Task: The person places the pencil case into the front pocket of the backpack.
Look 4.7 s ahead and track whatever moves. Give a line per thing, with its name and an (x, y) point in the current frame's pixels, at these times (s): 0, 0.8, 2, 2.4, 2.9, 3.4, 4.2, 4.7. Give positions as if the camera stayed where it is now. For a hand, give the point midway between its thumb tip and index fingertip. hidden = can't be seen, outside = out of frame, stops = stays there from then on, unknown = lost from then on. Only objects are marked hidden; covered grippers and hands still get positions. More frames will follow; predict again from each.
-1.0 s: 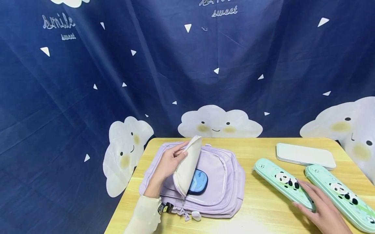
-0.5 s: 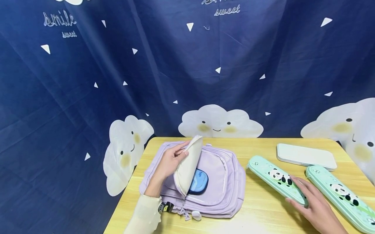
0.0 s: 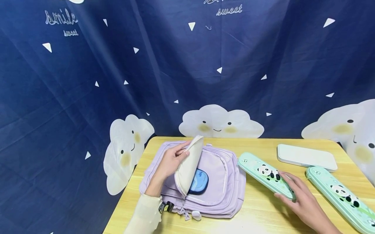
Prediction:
mint green panda pencil case: (267, 175) (249, 170) (229, 167) (223, 166) (217, 165) (214, 164) stops
right hand: (277, 184) (258, 177) (238, 172) (233, 170) (227, 168) (223, 167) (219, 166) (226, 167)

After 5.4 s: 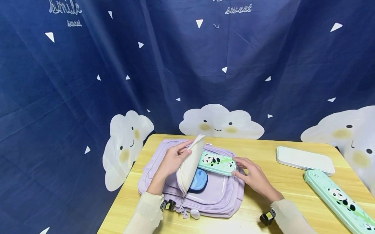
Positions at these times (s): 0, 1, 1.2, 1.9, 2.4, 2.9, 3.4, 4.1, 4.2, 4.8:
mint green panda pencil case: (213, 162) (210, 161) (209, 161) (206, 160) stops
right hand: (232, 166) (220, 162) (217, 161) (209, 159) (206, 159) (204, 158) (206, 159) (218, 165) (221, 165) (237, 168)

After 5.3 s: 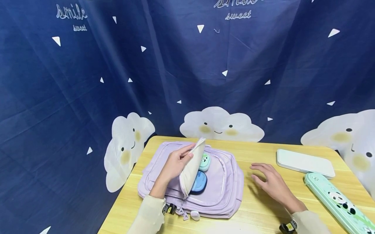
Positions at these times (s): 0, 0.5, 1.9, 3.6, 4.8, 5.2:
mint green panda pencil case: (340, 203) (340, 203) (335, 202) (338, 203) (334, 200) (325, 196)
right hand: (250, 173) (266, 175) (328, 189) (349, 211) (344, 208) (335, 203)

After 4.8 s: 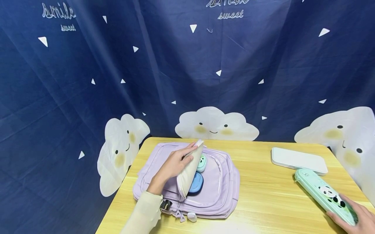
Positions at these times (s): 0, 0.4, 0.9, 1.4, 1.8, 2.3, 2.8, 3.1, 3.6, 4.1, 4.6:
mint green panda pencil case: (327, 196) (319, 193) (307, 188) (297, 185) (288, 182) (277, 180) (266, 176) (259, 174) (256, 171) (249, 172) (239, 174)
right hand: (337, 204) (328, 199) (317, 194) (306, 191) (297, 189) (285, 187) (274, 183) (267, 180) (264, 178) (257, 179) (247, 180)

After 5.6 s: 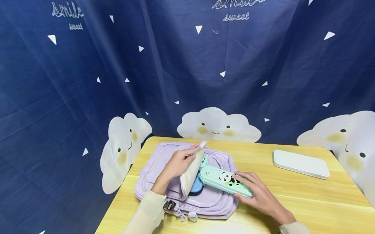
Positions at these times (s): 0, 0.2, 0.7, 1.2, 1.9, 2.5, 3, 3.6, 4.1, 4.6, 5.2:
mint green panda pencil case: (226, 181) (224, 182) (217, 182) (210, 180) (203, 183) (204, 183) (205, 184) (205, 184) (203, 185) (199, 186) (197, 185)
right hand: (234, 186) (231, 187) (225, 187) (216, 184) (202, 186) (208, 189) (214, 190) (214, 191) (208, 192) (198, 190) (196, 189)

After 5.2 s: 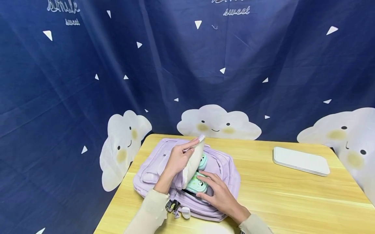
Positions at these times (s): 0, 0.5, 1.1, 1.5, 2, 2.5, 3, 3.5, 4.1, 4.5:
right hand: (196, 187) (200, 187) (200, 187) (197, 184) (200, 184) (213, 186) (230, 183) (241, 179) (253, 176) (258, 175)

